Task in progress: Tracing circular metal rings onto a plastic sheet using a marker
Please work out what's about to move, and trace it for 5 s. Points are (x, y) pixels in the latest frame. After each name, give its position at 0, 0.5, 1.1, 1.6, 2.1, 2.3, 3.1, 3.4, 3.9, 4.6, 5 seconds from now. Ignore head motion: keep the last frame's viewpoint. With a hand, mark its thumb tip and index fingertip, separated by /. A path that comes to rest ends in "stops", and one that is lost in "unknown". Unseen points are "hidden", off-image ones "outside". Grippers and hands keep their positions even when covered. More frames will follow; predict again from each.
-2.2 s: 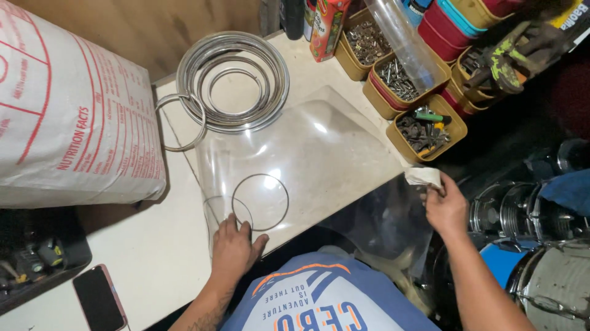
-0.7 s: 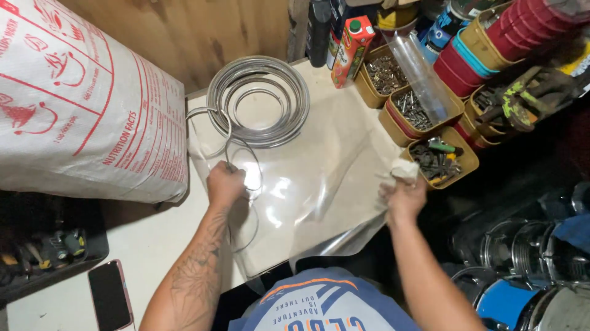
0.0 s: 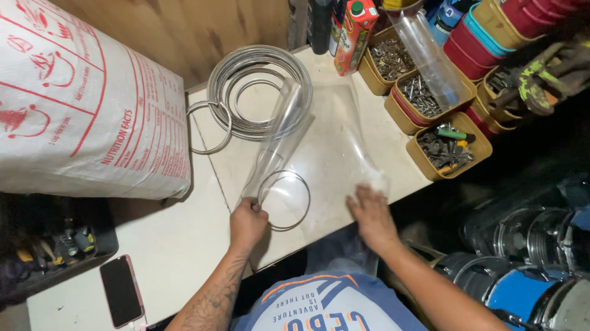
clear plastic sheet: (313, 161) (313, 164) (310, 160) (299, 147) (306, 163) (299, 160) (308, 154) stops
thin dark metal ring: (283, 200) (318, 194) (322, 182) (303, 174) (301, 172) (301, 165) (285, 192) (285, 193) (287, 197) stops
left hand: (260, 211)/(257, 203) (283, 219)/(267, 203) (222, 176)/(221, 180) (169, 109)/(157, 98) (283, 238)/(271, 218) (289, 237)/(273, 214) (257, 216)/(253, 194) (255, 220)/(258, 199) (254, 226)/(261, 206) (256, 224)/(259, 202) (287, 205)/(287, 199)
right hand: (360, 215)/(348, 198) (339, 228)/(329, 207) (336, 220)/(337, 195) (316, 220)/(316, 188) (311, 215)/(315, 185) (312, 203)/(317, 175) (309, 221)/(310, 193) (305, 221)/(311, 192) (303, 218)/(311, 195) (302, 218)/(305, 187) (303, 219)/(306, 188)

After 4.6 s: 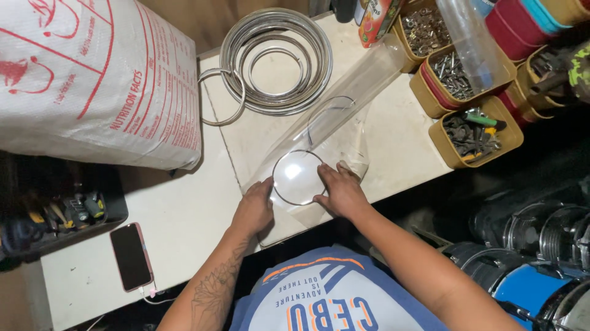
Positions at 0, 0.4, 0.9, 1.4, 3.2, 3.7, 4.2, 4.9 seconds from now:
clear plastic sheet: (323, 136) (322, 135) (319, 137) (323, 130) (379, 105) (379, 105) (379, 105) (323, 121)
thin dark metal ring: (300, 177) (301, 177) (302, 177) (302, 177) (368, 141) (368, 141) (365, 147) (450, 98)
dark metal pliers: hidden hidden hidden hidden (465, 133) (456, 131) (461, 123) (311, 73)
left hand: (268, 202)/(271, 179) (300, 184)/(300, 178) (250, 135)/(237, 118) (239, 125)/(239, 119) (457, 140)/(461, 135) (453, 136)/(453, 133) (439, 120)/(438, 120) (305, 89)/(299, 89)
right hand: (314, 198)/(319, 167) (316, 199)/(320, 168) (316, 199)/(321, 168) (316, 198)/(321, 167) outside unknown

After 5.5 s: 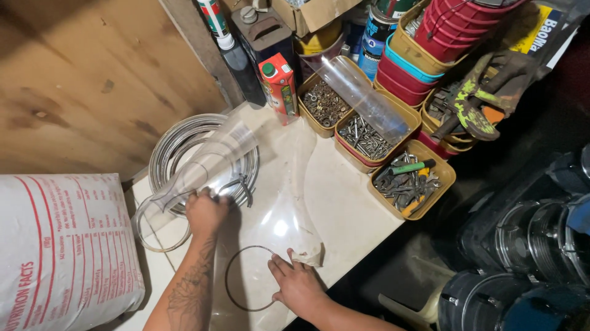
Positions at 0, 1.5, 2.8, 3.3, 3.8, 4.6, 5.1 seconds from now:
clear plastic sheet: (258, 211) (245, 201) (273, 206) (273, 206) (273, 206) (278, 206) (266, 199)
thin dark metal ring: (254, 279) (255, 273) (296, 265) (294, 261) (292, 256) (244, 307) (228, 313)
green marker: (411, 167) (411, 167) (411, 167) (411, 167) (412, 169) (270, 236) hidden
dark metal pliers: (234, 185) (206, 175) hidden hidden hidden hidden hidden
black marker cap: (429, 164) (429, 164) (429, 164) (429, 164) (423, 162) (288, 246) hidden
left hand: (226, 196)/(210, 191) (201, 190)/(191, 190) (338, 198)/(342, 198) (403, 184)/(401, 180) (403, 188)/(400, 187) (243, 216)/(250, 221) (264, 237)/(252, 205)
right hand: (276, 299)/(271, 262) (276, 300)/(273, 263) (275, 285)/(279, 286) unknown

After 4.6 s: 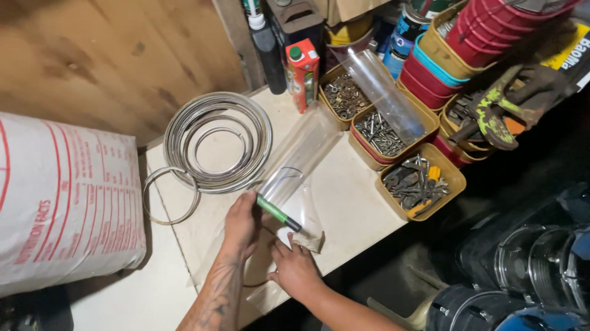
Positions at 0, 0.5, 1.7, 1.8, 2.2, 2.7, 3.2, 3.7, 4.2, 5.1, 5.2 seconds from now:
clear plastic sheet: (286, 188) (276, 179) (301, 175) (301, 175) (301, 175) (301, 175) (301, 175) (286, 193) (274, 201) (252, 191) (252, 194)
thin dark metal ring: (254, 257) (254, 260) (248, 248) (248, 247) (249, 250) (250, 253) (251, 256) (251, 258) stops
red juice carton with green cap: (303, 76) (303, 76) (303, 76) (303, 76) (306, 68) (316, 78) (314, 75) (283, 180) (274, 177) (203, 144) (210, 143)
left hand: (251, 191)/(258, 197) (268, 216)/(260, 184) (364, 186)/(355, 168) (346, 188)/(337, 174) (310, 81)/(293, 45) (324, 88)/(309, 67) (321, 79)/(299, 40) (289, 190)/(267, 155) (279, 188)/(254, 153) (204, 162)/(183, 130) (207, 160)/(194, 129)
right hand: (269, 278)/(272, 244) (271, 276)/(271, 242) (267, 264)/(271, 256) (267, 261)/(271, 254) (273, 272)/(269, 244) (270, 273)/(268, 244) (269, 280)/(270, 243) (271, 279)/(272, 244) (269, 279)/(271, 243) (271, 283)/(274, 246) (271, 284)/(274, 248)

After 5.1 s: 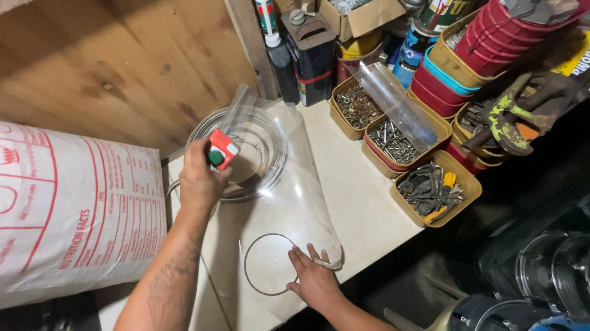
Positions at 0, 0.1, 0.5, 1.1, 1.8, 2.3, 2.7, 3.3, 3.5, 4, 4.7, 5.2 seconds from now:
clear plastic sheet: (272, 198) (273, 200) (276, 206) (281, 205) (278, 206) (275, 206) (276, 211) (282, 216) (283, 215) (282, 214) (285, 208) (285, 208)
green marker: hidden hidden hidden hidden hidden hidden (194, 263) outside outside (214, 330) (290, 266) (291, 265)
red juice carton with green cap: (224, 154) (230, 153) (258, 168) (246, 147) (224, 138) (223, 143) (223, 148) stops
black marker cap: hidden hidden hidden hidden hidden hidden (198, 277) hidden hidden hidden (300, 277) (303, 275)
left hand: (226, 171)/(208, 141) (228, 169)/(218, 141) (265, 191)/(267, 174) (252, 158)/(232, 130) (220, 137)/(199, 123) (228, 146)/(177, 118) (199, 231)/(201, 226) (208, 330)/(210, 316) outside/(212, 326) outside/(224, 329) (296, 276)/(293, 265) (300, 270)/(288, 267)
right hand: (289, 289)/(291, 252) (289, 290)/(292, 254) (288, 290)/(291, 253) (293, 297)/(297, 260) (293, 296)/(297, 259) (294, 296)/(297, 259) (294, 294)/(298, 257) (294, 294)/(298, 257) (291, 295)/(296, 256) (285, 294)/(291, 257) (303, 282)/(302, 272) (307, 279)/(302, 265)

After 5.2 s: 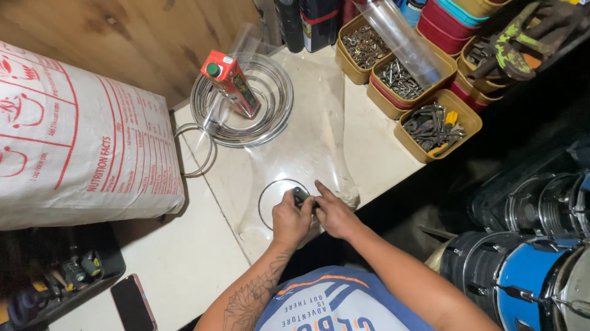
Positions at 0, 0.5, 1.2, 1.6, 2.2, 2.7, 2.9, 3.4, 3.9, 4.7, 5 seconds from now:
green marker: (302, 198) (259, 174) (215, 198) (230, 195) (300, 230) (307, 229) (307, 229) (306, 228) (304, 228) (265, 179) (302, 182)
left hand: (312, 199)/(300, 198) (269, 172)/(257, 176) (220, 196)/(213, 196) (234, 194)/(226, 193) (302, 237)/(298, 229) (301, 229)/(300, 230) (300, 229)/(300, 230) (299, 229)/(300, 231) (305, 236)/(300, 230) (278, 181)/(268, 174) (310, 186)/(303, 181)
right hand: (317, 210)/(311, 200) (313, 215)/(315, 205) (314, 206)/(318, 199) (305, 224)/(314, 214) (317, 208)/(317, 192) (311, 204)/(321, 192) (312, 205)/(321, 191) (313, 212)/(318, 202) (310, 219)/(315, 210) stops

